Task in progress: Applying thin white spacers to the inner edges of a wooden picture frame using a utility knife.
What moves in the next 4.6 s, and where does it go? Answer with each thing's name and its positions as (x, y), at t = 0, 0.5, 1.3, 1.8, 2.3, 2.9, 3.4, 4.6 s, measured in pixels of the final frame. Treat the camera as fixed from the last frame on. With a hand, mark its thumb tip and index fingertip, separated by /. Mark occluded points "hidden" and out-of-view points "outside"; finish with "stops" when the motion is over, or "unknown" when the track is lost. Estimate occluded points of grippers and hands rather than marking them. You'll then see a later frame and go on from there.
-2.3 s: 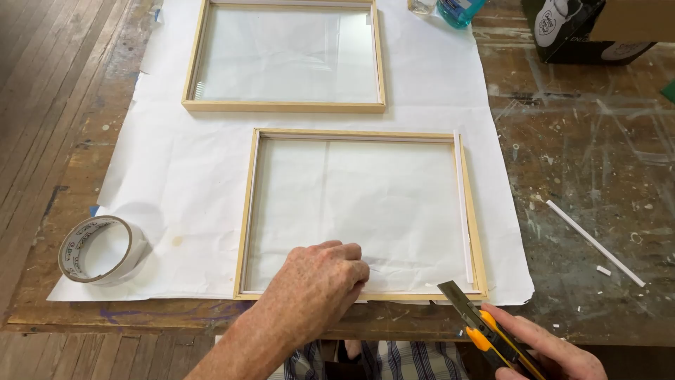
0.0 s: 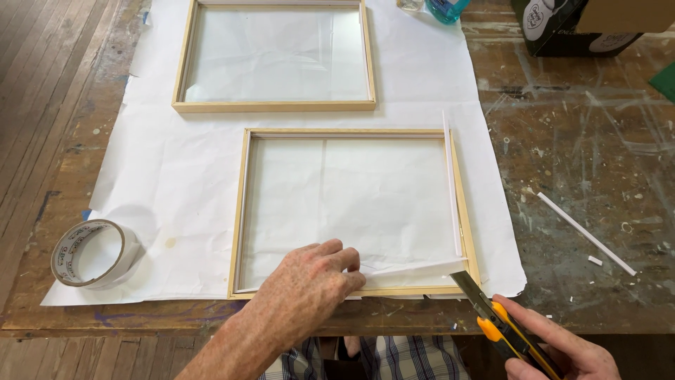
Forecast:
yellow and black utility knife: hidden hidden (488, 329) (529, 276) stops
long white spacer strip: (364, 274) (375, 246) (397, 273) (376, 264) (388, 278) (383, 280) (376, 278) (374, 274)
small white spacer offcut: hidden hidden hidden (415, 280) (428, 293) (408, 295) hidden hidden
left hand: (369, 347)/(350, 294) (358, 250)/(375, 244) (428, 281)/(437, 292) (411, 279)/(419, 286) (390, 285)/(430, 294) (383, 290)/(416, 274) (373, 297)/(382, 263) (372, 299)/(379, 268)

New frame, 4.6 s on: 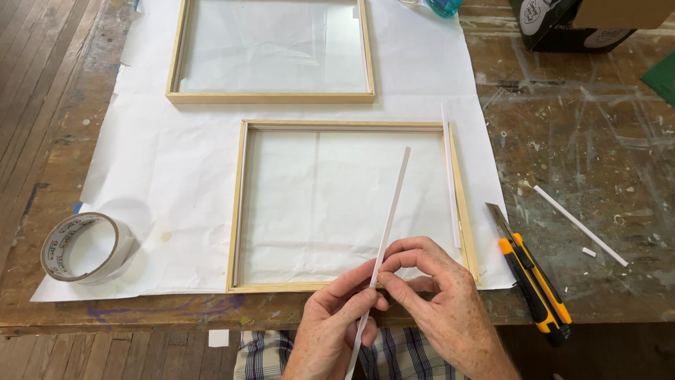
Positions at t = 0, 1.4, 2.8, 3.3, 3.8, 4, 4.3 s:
left hand: (375, 292)/(382, 262) (382, 295)/(387, 271) (369, 302)/(375, 268) (367, 301)/(374, 267) (368, 304)/(373, 270) stops
right hand: (382, 275)/(380, 277) (385, 275)/(396, 270) (381, 294)/(378, 298) (378, 290)/(375, 297) (378, 287)/(373, 292) stops

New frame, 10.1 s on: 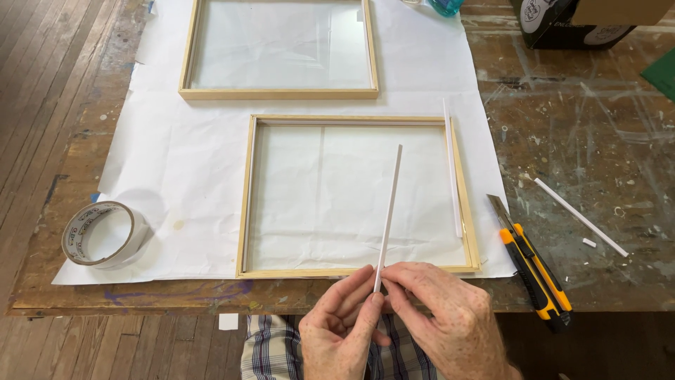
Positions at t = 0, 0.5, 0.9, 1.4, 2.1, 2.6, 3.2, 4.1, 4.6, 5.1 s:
long white spacer strip: (379, 274) (381, 272) (384, 271) (386, 271) (365, 271) (406, 312) (379, 270) (369, 271) (352, 269) (348, 270)
thin white spacer strip: (250, 196) (250, 196) (250, 196) (250, 196) (250, 196) (250, 196) (250, 196) (226, 199) (234, 300) (171, 295)
left hand: (381, 299)/(372, 268) (380, 302)/(370, 266) (382, 304)/(375, 269) (380, 303)/(374, 269) (349, 299)/(350, 273) (353, 346)/(372, 317) (232, 255)/(243, 244) (225, 267)/(237, 257) (232, 303)/(242, 283) (227, 313)/(261, 281)
right hand: (390, 284)/(386, 272) (391, 278)/(391, 276) (390, 280)/(392, 284) (395, 281)/(396, 282) (418, 376)/outside (463, 319)/(445, 297) (507, 278)/(477, 265) (478, 275)/(453, 264) (444, 278)/(425, 263) (435, 270)/(420, 260)

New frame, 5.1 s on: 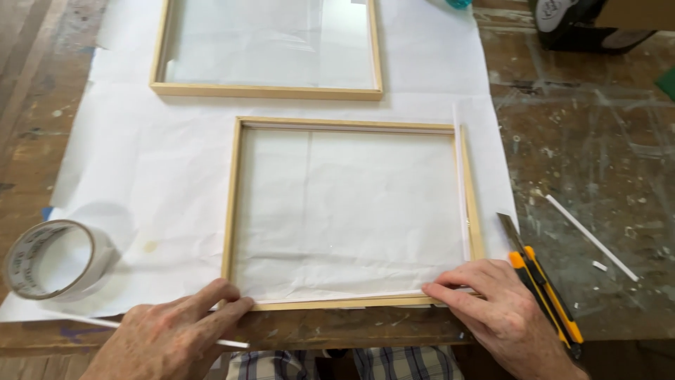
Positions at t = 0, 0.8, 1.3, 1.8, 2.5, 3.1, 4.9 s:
long white spacer strip: (348, 294) (351, 296) (350, 297) (312, 298) (346, 297) (354, 296) (361, 292)
thin white spacer strip: (142, 328) (131, 333) (140, 339) (145, 342) (142, 346) (143, 347) hidden
left hand: (210, 340)/(249, 303) (233, 342)/(248, 301) (222, 325)/(245, 307) (235, 329)/(246, 303) stops
right hand: (447, 300)/(429, 287) (461, 303)/(460, 296) (425, 307)/(429, 300) (330, 301)/(332, 304) (394, 308)/(409, 300) (446, 301)/(461, 297) (412, 142)/(403, 119)

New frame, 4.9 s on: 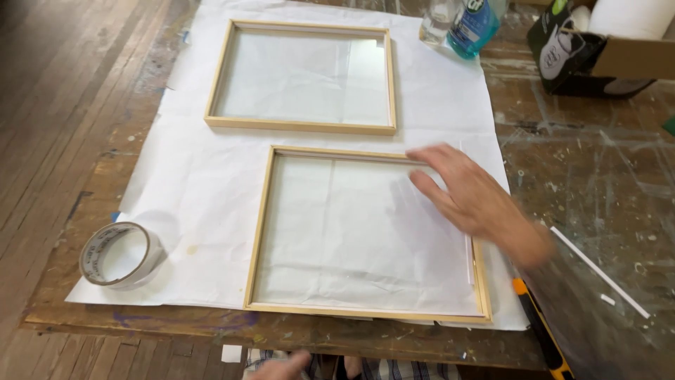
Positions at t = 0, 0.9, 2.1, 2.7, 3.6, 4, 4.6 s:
yellow and black utility knife: (538, 325) (538, 325) (538, 325) (538, 325) (538, 325) (538, 325) (537, 290)
wooden picture frame with glass: (368, 230) (368, 230) (368, 229) (371, 228) (378, 221) stops
wooden picture frame with glass: (305, 76) (302, 67) (300, 44) stops
long white spacer strip: (367, 309) (367, 309) (367, 309) (353, 297) (462, 226) stops
thin white spacer strip: hidden (114, 135) (315, 344) (305, 333) (242, 254) (291, 188) (377, 113)
thin white spacer strip: (468, 253) (468, 253) (468, 253) (482, 253) (415, 326) (410, 322) (408, 322)
right hand: (414, 173)/(409, 153) (391, 122)/(399, 100) (386, 145)/(383, 155) (418, 152)/(408, 152) (470, 247)/(455, 227) (469, 248)/(452, 230) (515, 307)/(498, 271)

